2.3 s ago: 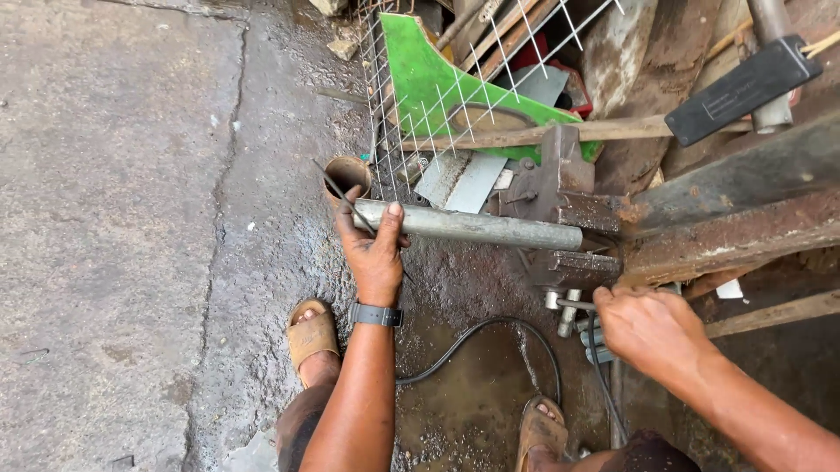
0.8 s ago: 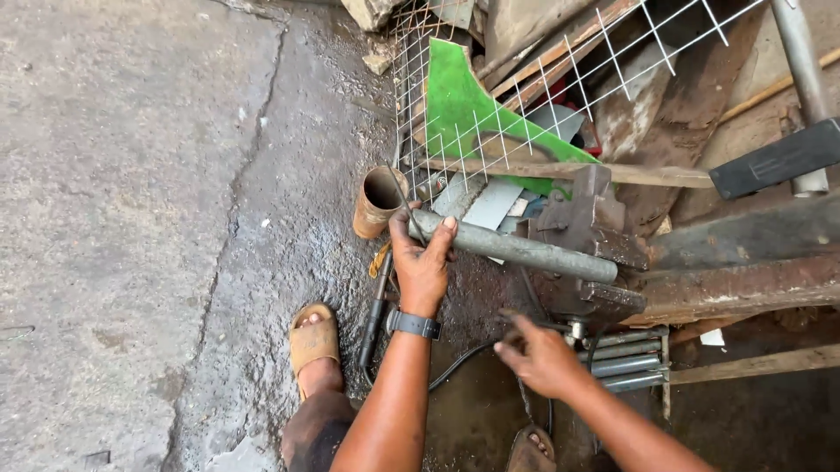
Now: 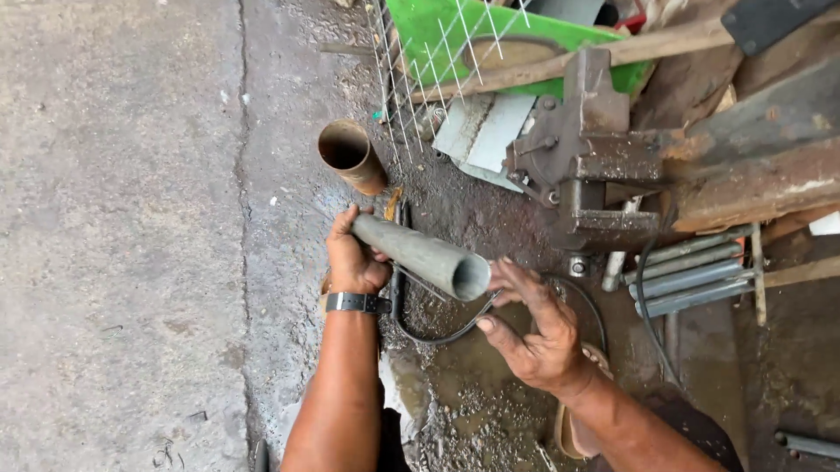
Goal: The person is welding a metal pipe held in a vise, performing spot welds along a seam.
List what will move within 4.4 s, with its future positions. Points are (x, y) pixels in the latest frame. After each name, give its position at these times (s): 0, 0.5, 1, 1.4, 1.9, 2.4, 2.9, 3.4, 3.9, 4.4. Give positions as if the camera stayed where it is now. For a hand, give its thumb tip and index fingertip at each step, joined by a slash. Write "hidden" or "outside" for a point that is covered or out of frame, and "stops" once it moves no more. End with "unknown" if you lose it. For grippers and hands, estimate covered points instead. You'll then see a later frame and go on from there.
galvanized steel pipe with welded seam: (420, 254) (476, 290) (472, 293) (461, 282) (417, 263) (469, 291) (512, 321) (561, 232) (530, 188) (502, 185)
thin welding rod: (387, 260) (410, 231) (390, 229) (373, 228) (344, 221) (449, 239) (508, 299) (344, 208) (353, 181) (339, 186)
left hand: (357, 208)/(367, 213) (446, 239)/(450, 240) (432, 236)/(441, 239) (401, 215)/(409, 216) (360, 208)/(387, 196) (480, 261)/(488, 247) (529, 320)/(538, 307) (358, 207)/(392, 207) (378, 179)/(391, 160) (361, 181)/(368, 171)
right hand: (485, 323)/(507, 265) (494, 333)/(522, 287) (497, 352)/(520, 298) (523, 351)/(522, 322) (531, 335)/(525, 307) (543, 300)/(540, 273) (539, 325)/(534, 286) (722, 246)/(715, 215) (665, 211)/(688, 175) (627, 200)/(660, 176)

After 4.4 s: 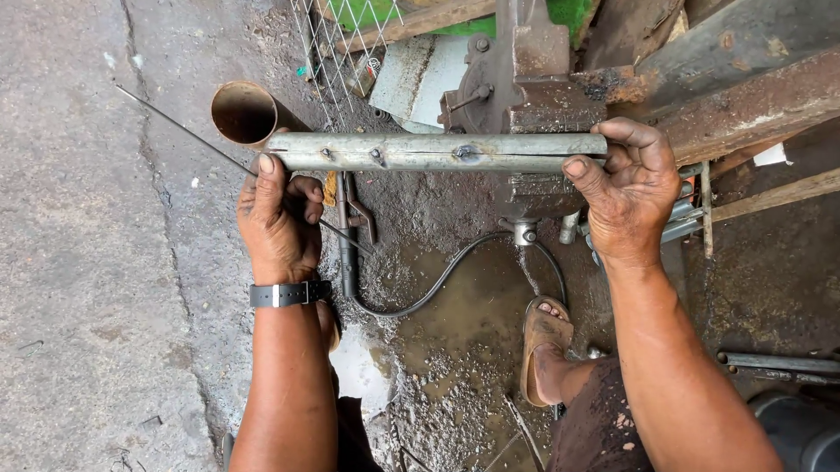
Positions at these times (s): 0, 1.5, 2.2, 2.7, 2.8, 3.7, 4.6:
thin welding rod: (243, 169) (264, 163) (271, 170) (265, 164) (264, 163) (261, 159) (259, 151)
steel vise handle: (522, 233) (522, 233) (522, 233) (480, 235) (469, 237) (468, 235) (494, 242)
left hand: (269, 160)/(279, 146) (268, 161)/(302, 141) (266, 158)/(301, 145) (265, 155)/(299, 143) stops
right hand: (576, 159)/(610, 127) (581, 157)/(609, 136) (625, 163)/(620, 143) (456, 273)/(462, 233) (439, 282)/(443, 229) (454, 278)/(455, 226) (477, 284)/(547, 221)

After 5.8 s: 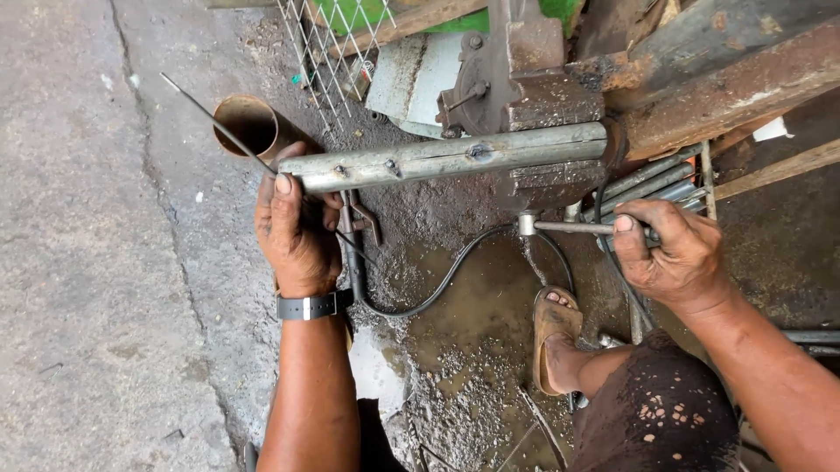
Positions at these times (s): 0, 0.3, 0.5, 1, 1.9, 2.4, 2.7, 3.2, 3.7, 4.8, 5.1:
thin welding rod: (269, 169) (265, 171) (269, 168) (262, 165) (259, 171) (264, 171) (263, 165) (254, 161) (249, 161) (257, 162) (263, 162)
steel vise handle: (587, 228) (582, 229) (571, 232) (512, 204) (512, 204) (512, 204) (490, 217) (521, 232) (511, 221) stops
left hand: (286, 179)/(301, 149) (283, 180)/(293, 146) (290, 175)/(293, 142) (291, 174)/(296, 146) (283, 180)/(287, 148) (268, 179)/(290, 152) (267, 169)/(295, 153) (263, 158)/(290, 166) (262, 165)/(292, 156) (265, 179)/(288, 148) (275, 182)/(292, 143)
right hand: (622, 221)/(625, 206) (619, 217)/(621, 197) (621, 203)/(613, 194) (571, 209)/(572, 137) (528, 197)/(535, 147) (628, 177)/(608, 176) (468, 247)/(471, 213) (468, 216)/(470, 228) (617, 218)/(613, 208) (589, 163)/(593, 167) (596, 162)/(601, 167)

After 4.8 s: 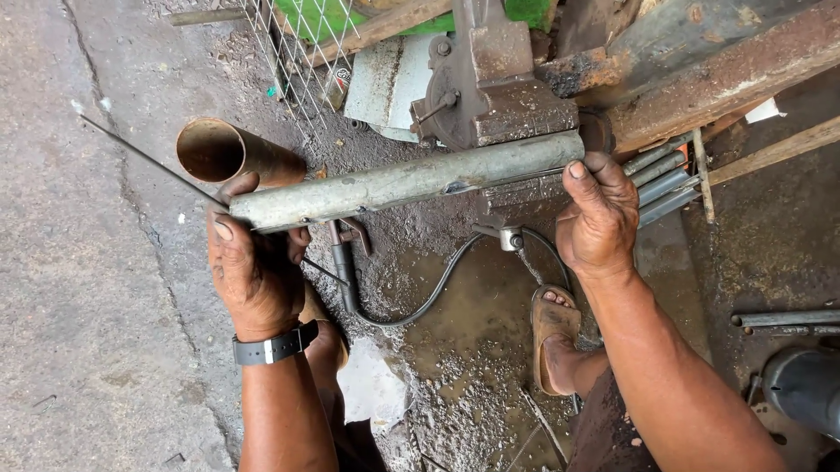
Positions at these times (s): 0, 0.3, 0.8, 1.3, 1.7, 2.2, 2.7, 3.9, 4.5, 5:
galvanized steel pipe with welded seam: (408, 182) (415, 180) (414, 180) (414, 178) (413, 178) (420, 177) (428, 172) (405, 178) stops
thin welding rod: (215, 201) (222, 200) (229, 197) (224, 202) (226, 202) (231, 199) (226, 180) (221, 196) stops
steel vise handle: (496, 233) (496, 233) (496, 233) (496, 233) (478, 240) (578, 236) (512, 230) (504, 231) (511, 238) (511, 238)
left hand: (224, 220)/(250, 181) (235, 223)/(254, 176) (234, 217)/(269, 182) (229, 213)/(265, 192) (230, 207)/(268, 195) (233, 205)/(271, 189) (245, 201)/(277, 194) (213, 223)/(257, 173) (219, 228)/(257, 177) (236, 225)/(260, 181)
right hand: (573, 171)/(577, 175) (580, 169)/(585, 175) (577, 171)/(581, 174) (585, 169)/(583, 159) (461, 283)/(460, 227) (563, 237)/(565, 206) (497, 238)/(518, 223) (526, 229)/(527, 212) (541, 170)/(573, 145) (556, 168)/(563, 148)

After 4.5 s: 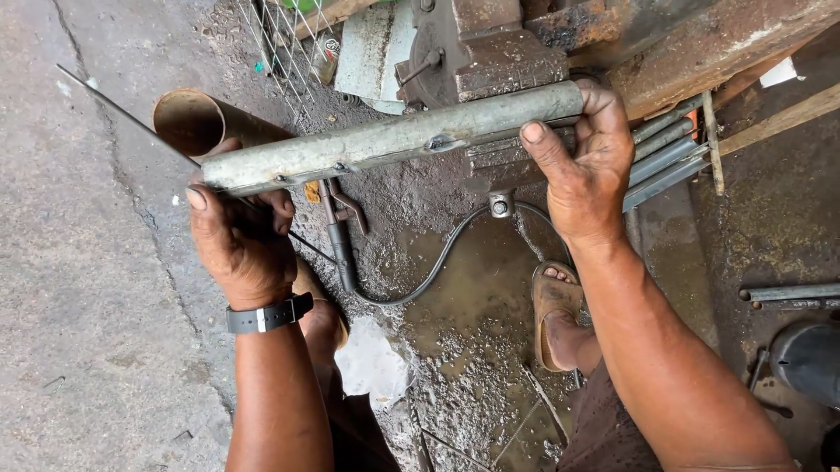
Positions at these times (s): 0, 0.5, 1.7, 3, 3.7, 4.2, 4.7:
thin welding rod: (196, 164) (197, 163) (190, 158) (190, 155) (179, 162) (163, 185) (169, 198)
steel vise handle: (500, 203) (500, 203) (500, 203) (500, 203) (511, 209) (512, 209) (540, 209)
left hand: (194, 193)/(235, 143) (210, 191)/(238, 147) (207, 188)/(241, 150) (216, 186)/(242, 157) (169, 198)/(205, 154) (207, 181)/(241, 176) (195, 173)/(224, 178)
right hand: (532, 128)/(566, 99) (548, 125)/(557, 104) (534, 130)/(553, 116) (530, 132)/(547, 100) (547, 198)/(529, 197) (527, 197)/(516, 203) (568, 186)/(586, 207)

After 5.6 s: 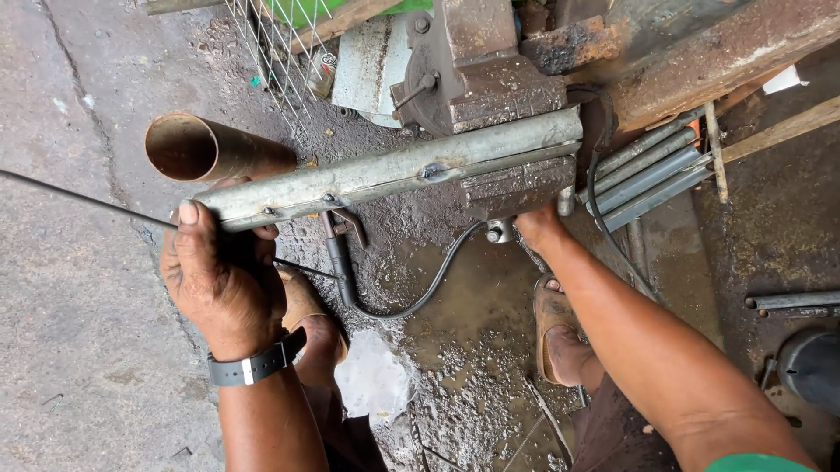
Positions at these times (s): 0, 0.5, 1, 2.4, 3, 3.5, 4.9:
galvanized steel pipe with welded seam: (391, 169) (391, 167) (393, 159) (438, 160) (431, 161) (413, 156) (453, 148)
thin welding rod: (165, 224) (157, 221) (130, 229) (133, 243) (178, 211) (183, 227) (204, 250)
steel vise handle: (504, 228) (505, 226) (499, 223) (488, 225) (477, 226) stops
left hand: (191, 208)/(226, 203) (184, 213)/(229, 184) (138, 234)/(177, 216) (146, 240)/(166, 228) (191, 208)/(209, 196) (184, 224)/(206, 211) (202, 230)/(206, 232)
right hand: (518, 179)/(521, 202) (559, 131)/(554, 131) (512, 204)/(522, 136) (447, 245)/(457, 209) (438, 248)/(439, 212) (607, 147)/(607, 126) (539, 154)/(572, 129)

